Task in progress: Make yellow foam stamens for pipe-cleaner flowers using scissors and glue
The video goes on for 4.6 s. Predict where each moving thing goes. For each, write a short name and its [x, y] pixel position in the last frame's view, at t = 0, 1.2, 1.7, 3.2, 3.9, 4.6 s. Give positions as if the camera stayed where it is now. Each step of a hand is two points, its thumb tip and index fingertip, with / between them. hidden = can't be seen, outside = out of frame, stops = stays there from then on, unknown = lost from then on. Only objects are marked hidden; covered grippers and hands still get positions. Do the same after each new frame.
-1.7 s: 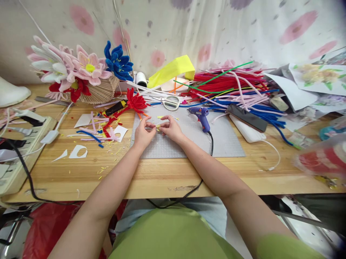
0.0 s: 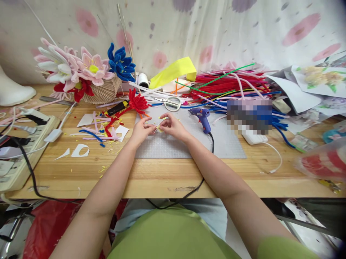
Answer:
rolled yellow foam stamen: [158, 128] [159, 125] [158, 122] stops

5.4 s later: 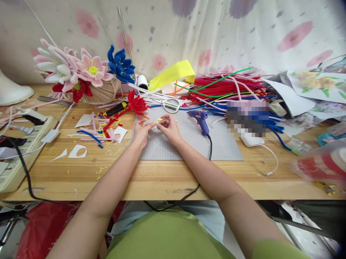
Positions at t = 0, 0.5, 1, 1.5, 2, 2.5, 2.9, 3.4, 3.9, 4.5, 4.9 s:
right hand: [156, 124]/[161, 119] [154, 128]/[160, 121] [156, 130]/[162, 123] [153, 131]/[160, 124] [152, 130]/[158, 123] [154, 129]/[161, 122] [154, 130]/[159, 122] [155, 128]/[161, 121] [155, 129]/[161, 121] [155, 129]/[162, 122] [167, 121]/[170, 116]

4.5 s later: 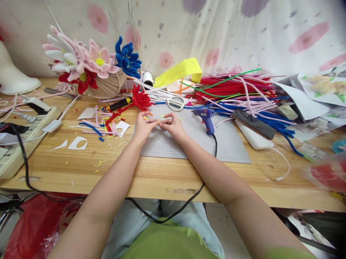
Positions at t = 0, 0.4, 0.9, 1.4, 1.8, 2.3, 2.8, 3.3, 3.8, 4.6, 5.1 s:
blue hot glue gun: [206, 117] [206, 117] [206, 117] [208, 108] [181, 123] [180, 124] [179, 124] [180, 124] [180, 122] [180, 124] [201, 112]
right hand: [158, 125]/[165, 118] [171, 116]/[175, 112] [210, 128]/[218, 132] [197, 113]/[198, 116] [176, 129]/[178, 129] [176, 130]/[176, 131] [175, 130]/[176, 130] [175, 129]/[177, 130] [176, 128]/[180, 131] [176, 129]/[179, 131] [193, 115]/[197, 123]

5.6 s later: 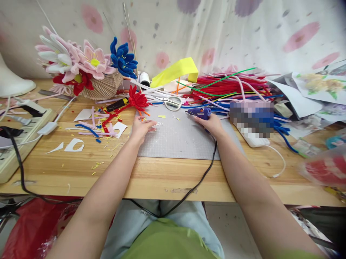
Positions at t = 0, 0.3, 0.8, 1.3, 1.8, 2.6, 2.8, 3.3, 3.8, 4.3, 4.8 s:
left hand: [156, 122]/[145, 117] [155, 122]/[146, 117] [156, 123]/[150, 117] [155, 119]/[150, 112] [162, 122]/[154, 116] [158, 120]/[147, 113] [148, 113]/[137, 110] [163, 128]/[153, 109] [159, 126]/[153, 110] [161, 133]/[158, 121] [150, 121]/[144, 112]

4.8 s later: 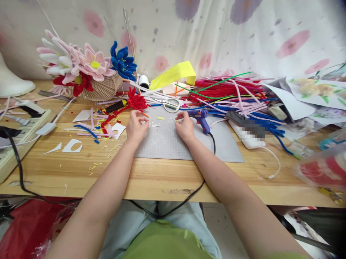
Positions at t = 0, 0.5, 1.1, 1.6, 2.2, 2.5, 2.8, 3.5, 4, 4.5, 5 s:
left hand: [149, 123]/[142, 114] [145, 121]/[143, 112] [144, 119]/[144, 113] [139, 120]/[137, 113] [141, 118]/[140, 113] [141, 120]/[140, 115] [144, 119]/[141, 114] [149, 120]/[144, 114] [137, 116]/[135, 114] [147, 118]/[144, 113] [150, 118]/[144, 116]
right hand: [179, 123]/[177, 116] [175, 125]/[171, 118] [175, 123]/[171, 118] [175, 121]/[170, 115] [160, 118]/[156, 115] [161, 116]/[158, 111] [166, 118]/[160, 112] [153, 121]/[157, 115] [151, 117]/[150, 114] [160, 118]/[155, 114] [150, 119]/[149, 119]

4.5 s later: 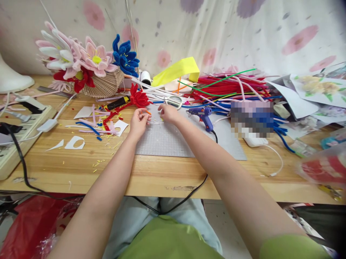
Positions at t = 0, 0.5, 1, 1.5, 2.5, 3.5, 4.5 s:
small yellow foam strip: [161, 120] [161, 119] [162, 118] [163, 118] [167, 127] [170, 127] hidden
left hand: [149, 115]/[146, 110] [152, 115]/[147, 113] [151, 114]/[146, 111] [140, 114]/[139, 110] [169, 126]/[161, 122] [149, 123]/[152, 110] [146, 125]/[147, 106]
right hand: [162, 115]/[158, 111] [153, 116]/[152, 116] [156, 111]/[154, 113] [163, 111]/[163, 112] [169, 125]/[172, 119] [175, 128]/[172, 119] [153, 120]/[154, 112]

